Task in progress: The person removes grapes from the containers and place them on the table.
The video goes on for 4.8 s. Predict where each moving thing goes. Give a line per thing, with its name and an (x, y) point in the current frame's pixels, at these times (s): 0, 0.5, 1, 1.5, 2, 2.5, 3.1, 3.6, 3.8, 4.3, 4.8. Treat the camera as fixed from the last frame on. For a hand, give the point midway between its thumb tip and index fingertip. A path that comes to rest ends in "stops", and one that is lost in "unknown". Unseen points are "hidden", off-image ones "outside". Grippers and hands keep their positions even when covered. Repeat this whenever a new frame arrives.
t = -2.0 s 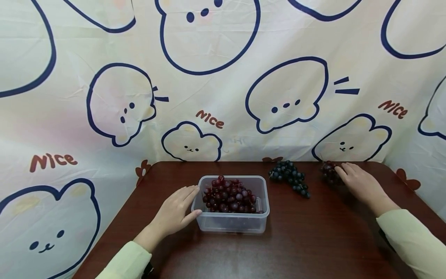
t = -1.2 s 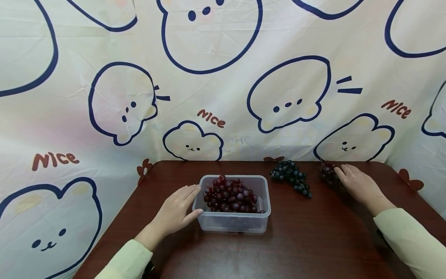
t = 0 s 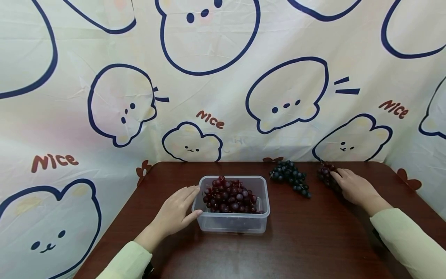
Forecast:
dark purple grape bunch: (334, 178) (337, 181) (338, 182) stops
right hand: (332, 179) (334, 182) (333, 184) (333, 183) (331, 180) (329, 173) (312, 170) (292, 170) (284, 171) (261, 174) (242, 181)

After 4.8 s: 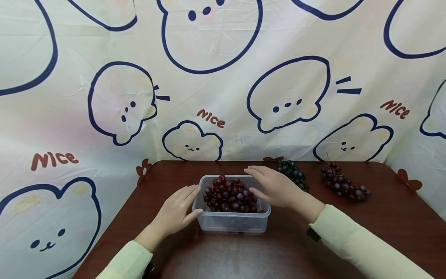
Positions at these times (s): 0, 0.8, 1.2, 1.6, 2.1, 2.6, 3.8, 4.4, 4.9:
right hand: (243, 180) (226, 187) stops

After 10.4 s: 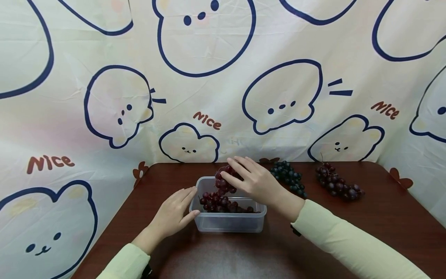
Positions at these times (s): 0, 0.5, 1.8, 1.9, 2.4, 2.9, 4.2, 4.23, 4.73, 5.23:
red-purple grape bunch: (229, 179) (239, 171) (279, 167) (283, 167) (291, 172) (296, 179) (300, 203) (300, 203) (297, 205) (293, 207)
right hand: (224, 173) (235, 162) (275, 161) (277, 162) (287, 168) (293, 174) (296, 196) (296, 196) (292, 196) (291, 197)

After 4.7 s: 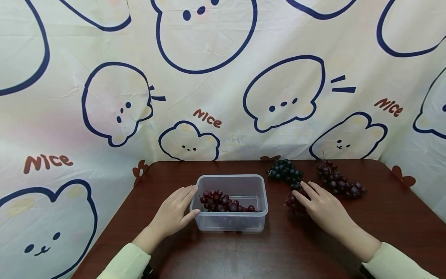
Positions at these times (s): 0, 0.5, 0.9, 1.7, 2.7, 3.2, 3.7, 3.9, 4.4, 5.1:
red-purple grape bunch: (299, 205) (295, 206) (292, 206) (291, 207) (309, 208) stops
right hand: (294, 195) (292, 196) (290, 196) (288, 199) (290, 206) (289, 207) (288, 202) (286, 200) (282, 193) (268, 183)

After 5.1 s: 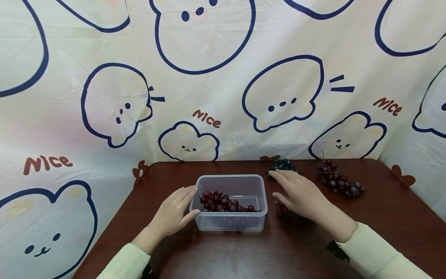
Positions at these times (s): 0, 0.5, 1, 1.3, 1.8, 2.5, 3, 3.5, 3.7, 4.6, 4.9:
red-purple grape bunch: (224, 203) (224, 203) (224, 203) (224, 203) (224, 203) (224, 203) (213, 202) stops
right hand: (267, 183) (248, 181) (228, 186) (220, 191) (216, 197) (212, 203) (211, 207) (213, 210) (214, 211) (214, 205) (215, 203)

